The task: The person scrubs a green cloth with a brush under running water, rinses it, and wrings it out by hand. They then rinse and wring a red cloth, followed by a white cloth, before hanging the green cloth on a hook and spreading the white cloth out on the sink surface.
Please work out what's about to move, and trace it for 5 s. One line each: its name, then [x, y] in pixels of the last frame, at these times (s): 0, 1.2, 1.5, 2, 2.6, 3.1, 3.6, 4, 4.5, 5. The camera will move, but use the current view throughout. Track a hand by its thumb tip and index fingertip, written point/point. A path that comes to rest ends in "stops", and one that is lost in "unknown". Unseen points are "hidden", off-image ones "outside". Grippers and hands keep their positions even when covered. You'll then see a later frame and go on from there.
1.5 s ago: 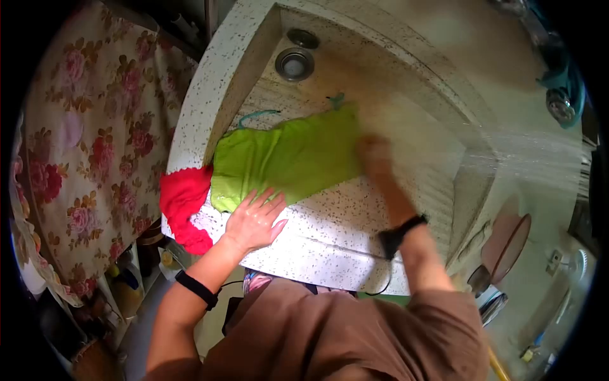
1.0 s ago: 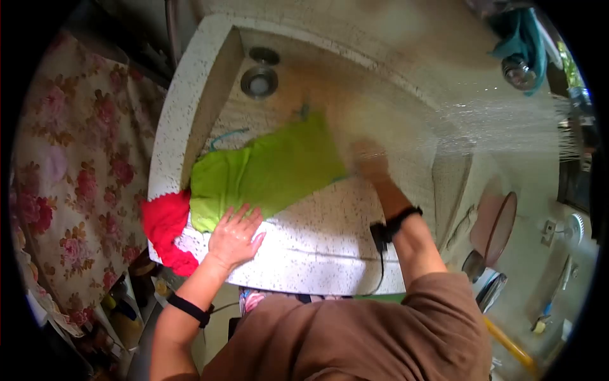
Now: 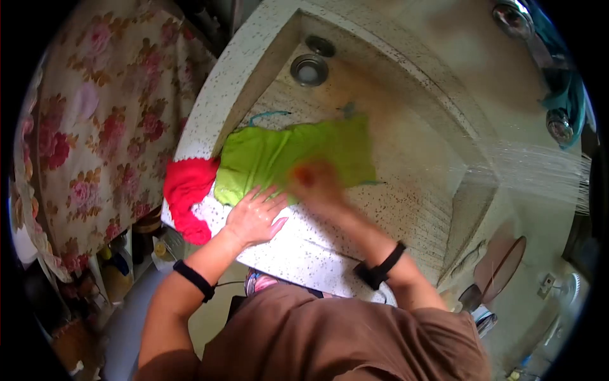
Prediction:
green cloth: [290, 157] [310, 176] [311, 173] [312, 176] [314, 180] [343, 196] [338, 195] [381, 181] [374, 173] [362, 155]
orange scrub brush: [304, 176] [354, 176] [395, 156] [342, 172] [379, 164] [387, 159] [389, 151] [401, 187] [413, 192] [330, 168]
left hand: [284, 218]/[284, 202] [310, 242]/[309, 208] [311, 238]/[307, 207] [312, 237]/[307, 208] [378, 218]/[373, 194] [373, 272]/[374, 243] [373, 262]/[371, 238] [407, 257]/[413, 237] [330, 208]/[331, 186] [307, 235]/[311, 202]
right hand: [314, 165]/[320, 166] [350, 174]/[354, 170] [374, 160]/[377, 156] [335, 177]/[340, 164] [374, 164]/[381, 161] [379, 165]/[384, 165] [375, 156]/[380, 153] [398, 190]/[401, 184] [411, 194]/[410, 188] [327, 165]/[329, 164]

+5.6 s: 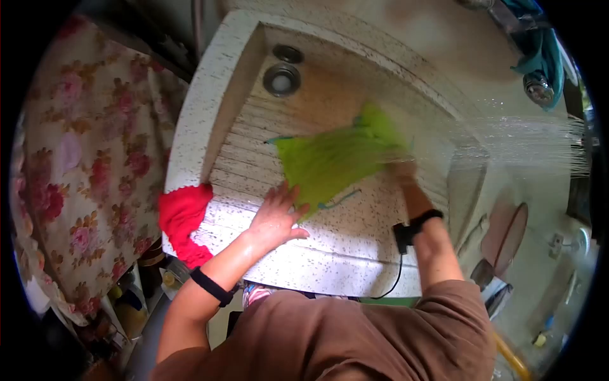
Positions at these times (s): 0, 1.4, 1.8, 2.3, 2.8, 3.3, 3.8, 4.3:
green cloth: [338, 160] [305, 164] [311, 158] [331, 155] [356, 176] [354, 175] [353, 174] [339, 188]
orange scrub brush: [394, 162] [355, 158] [336, 161] [414, 194] [446, 154] [457, 153] [458, 151] [400, 134]
left hand: [304, 240]/[310, 210] [295, 222]/[272, 185] [296, 221]/[274, 184] [329, 170]/[313, 146] [361, 222]/[357, 209] stops
right hand: [381, 165]/[383, 161] [346, 156]/[344, 155] [316, 173]/[320, 169] [410, 197]/[418, 191] [445, 151]/[448, 152] [432, 142]/[431, 137] [439, 141]/[439, 138] [362, 154]/[357, 140]

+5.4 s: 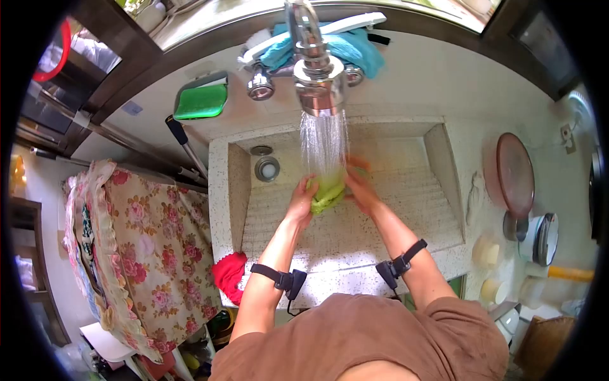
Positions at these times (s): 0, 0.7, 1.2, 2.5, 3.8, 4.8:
green cloth: [327, 190] [324, 187] [328, 192] [323, 219] [331, 198] [338, 220]
left hand: [316, 184]/[319, 177] [299, 168]/[309, 168] [298, 161]/[310, 163] [319, 192]/[328, 192] [310, 188]/[321, 187] [324, 204]/[332, 203]
right hand: [342, 177]/[340, 172] [313, 186]/[312, 177] [327, 182]/[324, 169] [308, 232]/[312, 225] [308, 190]/[312, 184] [349, 191]/[341, 198]

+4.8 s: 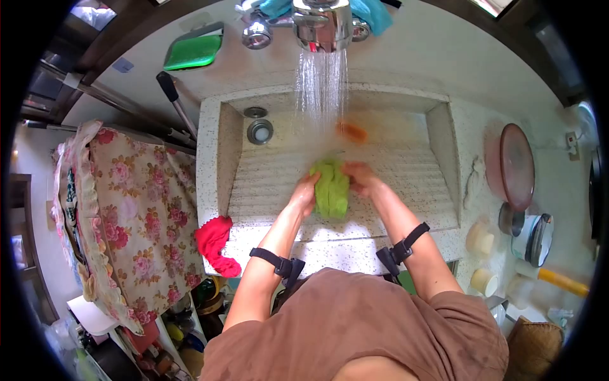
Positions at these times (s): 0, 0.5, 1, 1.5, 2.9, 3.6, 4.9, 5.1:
green cloth: [330, 188] [314, 173] [315, 160] [328, 161] [322, 163] [336, 149] [329, 160] [332, 159]
left hand: [317, 169]/[325, 169] [320, 177]/[312, 168] [309, 153]/[326, 148] [315, 147]/[342, 143] [318, 147]/[328, 150] [329, 140]/[336, 142] [368, 194]/[354, 188] [362, 194]/[349, 192]
right hand: [344, 158]/[335, 165] [312, 165]/[313, 158] [322, 181]/[333, 159] [335, 125]/[320, 138] [320, 113]/[313, 117] [347, 120]/[344, 118] [304, 147]/[311, 150] [316, 154]/[320, 154]

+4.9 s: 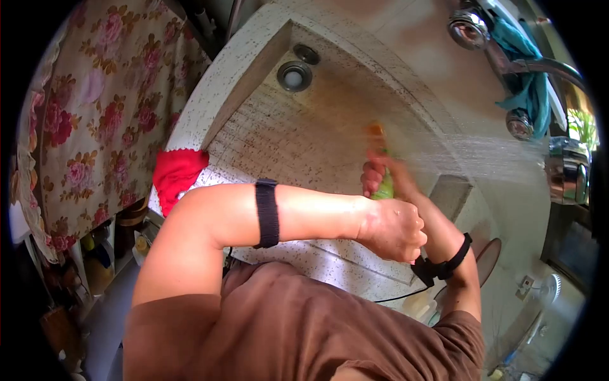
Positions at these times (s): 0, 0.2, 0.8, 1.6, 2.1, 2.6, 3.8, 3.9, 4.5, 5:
green cloth: [383, 188] [373, 177] [356, 148] [371, 183] [368, 191] [374, 155] [330, 191] stops
left hand: [408, 258]/[399, 242] [388, 240]/[375, 228] [363, 121]/[354, 117] [370, 171]/[385, 134] [389, 139]/[397, 154] [354, 115]/[352, 127] [358, 121]/[367, 120] [361, 121]/[367, 120] [365, 158]/[371, 142] [348, 138]/[344, 131]
right hand: [372, 156]/[375, 164] [361, 159]/[363, 160] [351, 168]/[364, 136] [377, 168]/[375, 155] [419, 149]/[412, 144] [419, 156]/[411, 147] [350, 170]/[344, 151] [350, 160]/[343, 146] [354, 124]/[348, 117] [336, 147]/[335, 137]

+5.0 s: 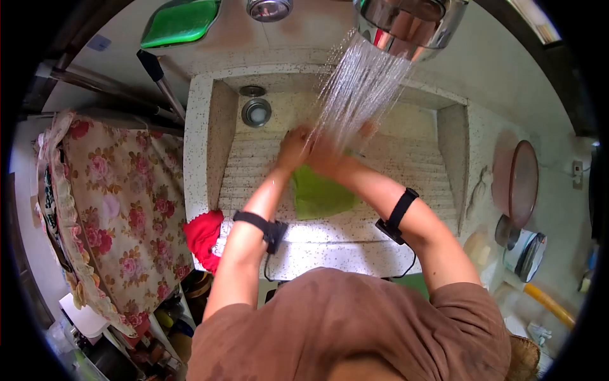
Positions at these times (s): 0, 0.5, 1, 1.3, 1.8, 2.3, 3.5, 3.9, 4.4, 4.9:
green cloth: [322, 189] [322, 189] [322, 189] [318, 177] [321, 136] [328, 162] [337, 140] [342, 142] [403, 167] [433, 145]
chrome tap knob: hidden hidden hidden hidden hidden hidden hidden [392, 28] [405, 18] [405, 18]
left hand: [315, 138]/[311, 133] [297, 115]/[320, 110] [319, 146]/[313, 141] [309, 206]/[308, 199] [299, 113]/[292, 99] [311, 139]/[328, 134] [324, 119]/[337, 116] [327, 118]/[340, 118] [392, 153]/[409, 155] [442, 156]/[437, 151]
right hand: [299, 154]/[296, 146] [307, 118]/[304, 113] [325, 164]/[322, 150] [350, 194]/[345, 186] [323, 125]/[320, 111] [363, 162]/[362, 145] [383, 82]/[382, 67] [422, 4]/[396, 0] [435, 161]/[402, 147] [430, 123]/[435, 126]

